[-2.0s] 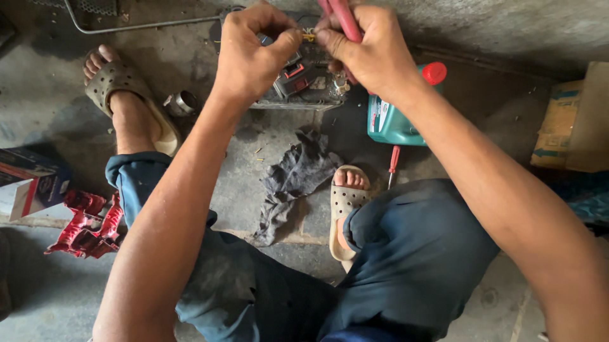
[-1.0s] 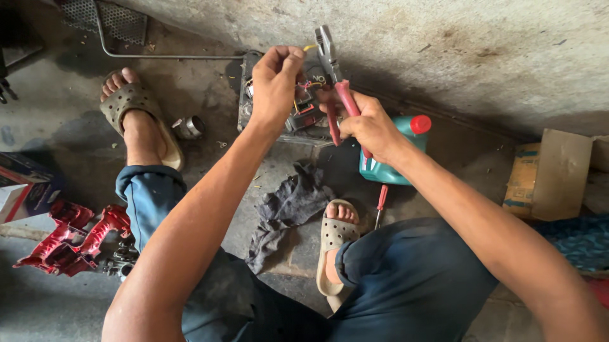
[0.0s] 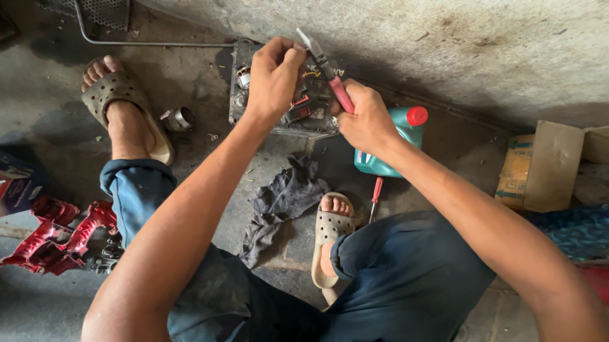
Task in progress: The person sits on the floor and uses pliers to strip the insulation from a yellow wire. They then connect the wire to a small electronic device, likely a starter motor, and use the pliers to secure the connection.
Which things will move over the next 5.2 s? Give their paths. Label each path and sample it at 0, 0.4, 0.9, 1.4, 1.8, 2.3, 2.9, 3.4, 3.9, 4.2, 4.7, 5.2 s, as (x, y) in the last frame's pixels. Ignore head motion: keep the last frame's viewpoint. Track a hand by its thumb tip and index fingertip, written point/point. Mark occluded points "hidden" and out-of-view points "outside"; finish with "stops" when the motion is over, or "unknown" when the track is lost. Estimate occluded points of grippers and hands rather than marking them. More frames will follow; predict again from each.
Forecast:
red-handled pliers: (332, 80) (327, 68) (333, 56) (316, 68) (365, 55) (358, 61) (378, 80) (367, 73) (293, 127) (233, 122) (283, 148) (311, 202)
short yellow wire: (306, 49) hidden hidden hidden hidden (314, 46) (240, 104) (240, 104) (240, 104) (247, 118) (259, 142) (279, 185)
dark grey rag: (283, 203) (283, 203) (283, 203) (283, 203) (283, 203) (283, 203) (283, 203) (294, 202) (278, 209) (272, 207) (226, 245) (226, 245)
left hand: (299, 47)/(305, 57) (296, 25)/(300, 52) outside/(303, 32) (277, 9)/(286, 41) (272, 20)/(282, 46) (290, 21)/(298, 57) (240, 129)/(241, 131) (292, 218)/(292, 207) (292, 202)/(292, 201) (310, 222)/(303, 212) (276, 177)/(282, 173) (290, 208)/(289, 199)
right hand: (347, 111)/(340, 105) (339, 98)/(335, 74) (337, 82)/(333, 61) (322, 89)/(316, 74) (322, 52)/(321, 45) (362, 97)/(339, 63) (380, 100)/(360, 72) (365, 95)/(346, 73) (283, 138)/(285, 133) (235, 124)/(236, 110) (274, 163)/(282, 152) (302, 233)/(306, 222)

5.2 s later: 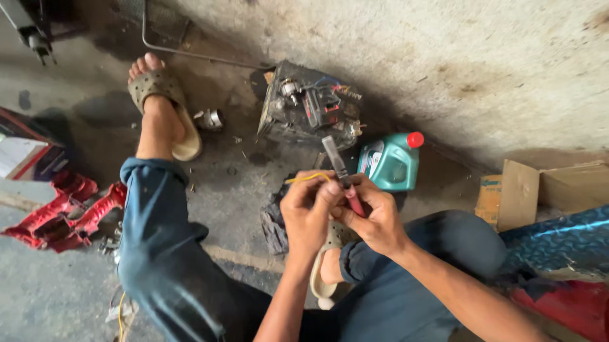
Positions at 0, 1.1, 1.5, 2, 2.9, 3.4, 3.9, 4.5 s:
red-handled pliers: (346, 184) (375, 194) (362, 212) (364, 218) (369, 221) (374, 214) (398, 220) (387, 221)
short yellow wire: (310, 177) (338, 195) (327, 189) (342, 204) (346, 206) (329, 194) (342, 196) (331, 197)
dark grey rag: (276, 223) (276, 223) (276, 223) (276, 223) (276, 223) (276, 223) (304, 203) (276, 200)
left hand: (331, 185)/(329, 179) (317, 196)/(317, 214) (311, 198)/(317, 216) (333, 202)/(331, 225) (342, 200)/(335, 207) (281, 174)/(282, 177) (277, 209)/(276, 214) (253, 196)/(265, 181)
right hand: (336, 210)/(339, 201) (366, 226)/(359, 215) (365, 248)/(344, 214) (370, 248)/(352, 223) (373, 238)/(364, 220) (375, 240)/(369, 227) (396, 242)/(396, 239) (395, 245)/(395, 244)

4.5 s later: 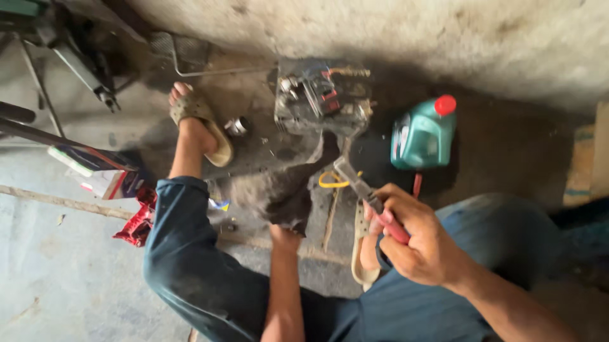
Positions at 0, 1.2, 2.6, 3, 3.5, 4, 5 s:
red-handled pliers: (375, 204) (363, 199) (431, 169) (443, 160) (367, 179) (314, 192) (314, 192)
short yellow wire: (329, 184) hidden (376, 193) (352, 191) (355, 227) (341, 199) (358, 95)
dark grey rag: (281, 193) (302, 228) (321, 229) stops
left hand: (272, 191)/(284, 175) (286, 210)/(295, 203) (348, 195)/(354, 181) (347, 203)/(351, 196) (347, 208)/(358, 209) (346, 206)/(356, 211) (333, 105)/(325, 93)
right hand: (387, 229)/(383, 229) (356, 241)/(349, 213) (397, 187)/(392, 186) (413, 171)/(405, 167) (315, 207)/(311, 191) (339, 169)/(332, 170) (355, 70)/(359, 72)

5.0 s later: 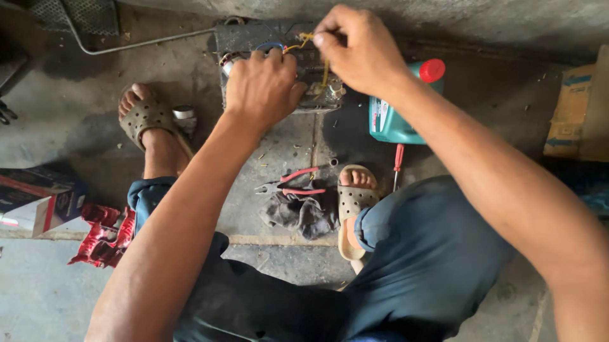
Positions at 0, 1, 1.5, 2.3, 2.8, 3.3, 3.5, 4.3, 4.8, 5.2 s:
short yellow wire: (325, 72) (268, 72) (273, 73) hidden hidden hidden hidden hidden hidden hidden
left hand: (296, 84)/(283, 68) (264, 84)/(258, 85) (263, 86)/(259, 81) (259, 79)/(258, 73) (261, 82)/(259, 74) (256, 82)/(263, 83) (257, 83)/(267, 89) (259, 99)/(252, 89) (262, 90)/(256, 88) (259, 80)/(263, 90)
right hand: (319, 38)/(324, 39) (278, 73)/(282, 65) (282, 71)/(286, 61) (282, 70)/(280, 67) (285, 73)/(273, 69) (279, 74)/(272, 74) (282, 74)/(271, 74) (284, 77)/(274, 74) (285, 75)/(270, 70) (284, 77)/(275, 75)

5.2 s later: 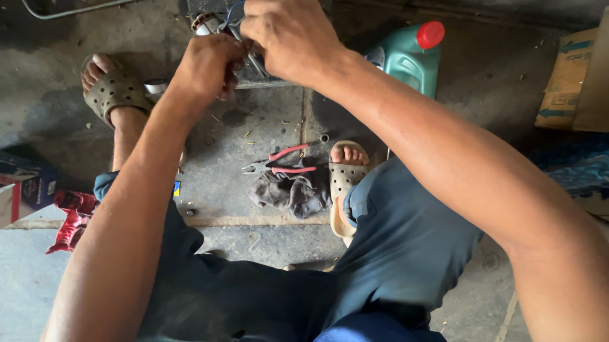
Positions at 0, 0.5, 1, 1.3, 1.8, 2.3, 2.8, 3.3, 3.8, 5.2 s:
short yellow wire: hidden hidden hidden hidden hidden hidden hidden (251, 29) (260, 36) (225, 22)
left hand: (237, 45)/(243, 58) (232, 57)/(222, 44) (238, 49)/(228, 45) (236, 49)/(232, 41) (233, 42)/(239, 55) (237, 59)/(222, 38) (231, 47)/(231, 39) (230, 33)/(226, 29) (236, 79)/(235, 66) (213, 51)/(214, 45)
right hand: (265, 41)/(255, 39) (263, 36)/(252, 33) (261, 34)/(253, 32) (264, 37)/(254, 33) (257, 35)/(252, 34) (253, 38)/(254, 34) (255, 39)/(249, 30) (263, 42)/(263, 20) (261, 42)/(252, 0) (306, 3)/outside

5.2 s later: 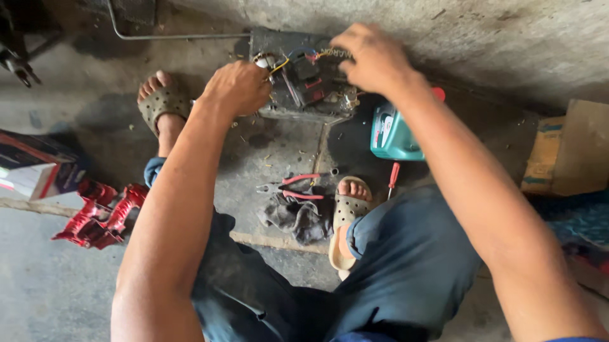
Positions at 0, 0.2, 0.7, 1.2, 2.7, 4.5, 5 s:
short yellow wire: (279, 66) (276, 66) (279, 69) (270, 71) (267, 68) (294, 92) (294, 92)
yellow wire joined to a red lead: (326, 53) (325, 56) (326, 54) (330, 69) (332, 77) hidden hidden
left hand: (264, 86)/(265, 81) (265, 78)/(261, 79) (267, 76)/(271, 69) (259, 77)/(263, 69) (256, 70)/(253, 66) unknown
right hand: (343, 63)/(338, 46) (338, 65)/(336, 56) (337, 68)/(339, 60) (343, 78)/(342, 71) (348, 86)/(345, 82) unknown

